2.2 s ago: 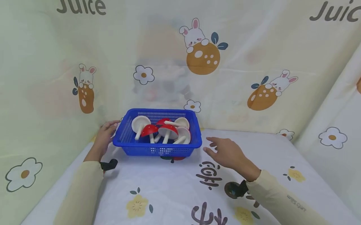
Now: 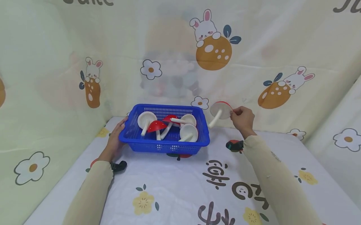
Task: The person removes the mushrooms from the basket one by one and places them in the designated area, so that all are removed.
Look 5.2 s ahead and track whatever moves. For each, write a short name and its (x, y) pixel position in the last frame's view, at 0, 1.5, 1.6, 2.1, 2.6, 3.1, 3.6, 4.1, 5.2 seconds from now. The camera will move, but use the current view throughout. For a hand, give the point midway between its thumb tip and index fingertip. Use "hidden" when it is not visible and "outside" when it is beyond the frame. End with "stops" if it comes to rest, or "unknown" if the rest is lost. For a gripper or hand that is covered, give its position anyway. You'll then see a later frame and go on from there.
red-capped toy mushroom: (219, 112) (214, 126) (212, 125) (212, 129) (213, 120) (216, 129) (225, 133) stops
right hand: (235, 112) (222, 117) (218, 116) (215, 120) (227, 120) (228, 125) (218, 124) (202, 132) (189, 124)

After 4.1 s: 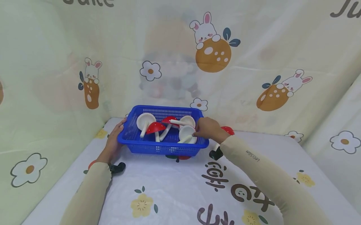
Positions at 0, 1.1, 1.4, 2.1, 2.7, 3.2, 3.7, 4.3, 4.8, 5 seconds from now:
red-capped toy mushroom: (187, 136) (183, 134) (183, 133) (183, 135) (186, 136) (185, 132) (207, 113) (249, 123) (248, 135) (248, 136)
right hand: (201, 133) (188, 125) (192, 124) (184, 129) (185, 128) (189, 124) (222, 112) (262, 124) (261, 135) (263, 137)

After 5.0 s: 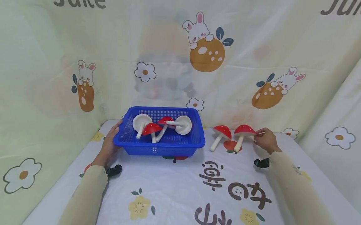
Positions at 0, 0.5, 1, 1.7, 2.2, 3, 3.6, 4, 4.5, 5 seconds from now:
red-capped toy mushroom: (182, 125) (182, 125) (182, 125) (182, 125) (182, 125) (182, 127) (190, 110) (230, 109) (275, 126) (280, 142)
right hand: (259, 135) (266, 135) (265, 126) (204, 112) (189, 115) (187, 117) (202, 104) (243, 106) (286, 123) (292, 138)

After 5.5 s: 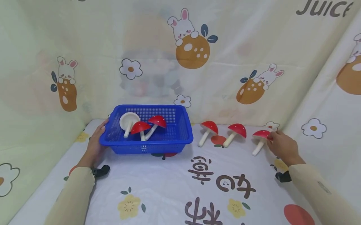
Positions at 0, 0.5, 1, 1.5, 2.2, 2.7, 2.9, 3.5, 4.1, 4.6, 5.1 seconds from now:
red-capped toy mushroom: (156, 124) (156, 124) (156, 124) (156, 124) (155, 122) (155, 121) (156, 121) (174, 102) (208, 130) (209, 147) (208, 153)
right hand: (271, 140) (254, 133) (191, 113) (166, 114) (165, 119) (168, 119) (170, 117) (191, 102) (221, 128) (220, 143) (220, 153)

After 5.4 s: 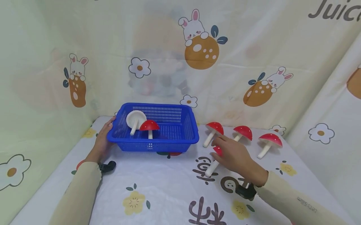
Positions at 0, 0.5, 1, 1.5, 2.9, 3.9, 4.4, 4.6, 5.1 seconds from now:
red-capped toy mushroom: (150, 128) (150, 128) (150, 128) (147, 129) (149, 129) (197, 114) (245, 139) (251, 148) (245, 158)
right hand: (216, 149) (180, 129) (165, 121) (160, 128) (161, 122) (210, 112) (256, 139) (261, 148) (257, 160)

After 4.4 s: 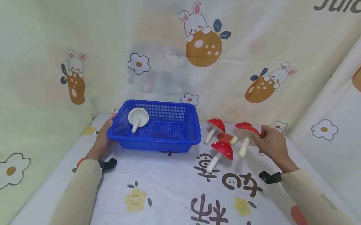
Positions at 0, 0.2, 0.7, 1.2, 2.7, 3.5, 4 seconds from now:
red-capped toy mushroom: (247, 136) (253, 145) (247, 155) stops
red-capped toy mushroom: (138, 117) (138, 117) (138, 117) (138, 117) (139, 120) (153, 125) (157, 122)
right hand: (259, 136) (263, 145) (259, 157) (254, 158) (146, 113) (156, 118) (161, 114)

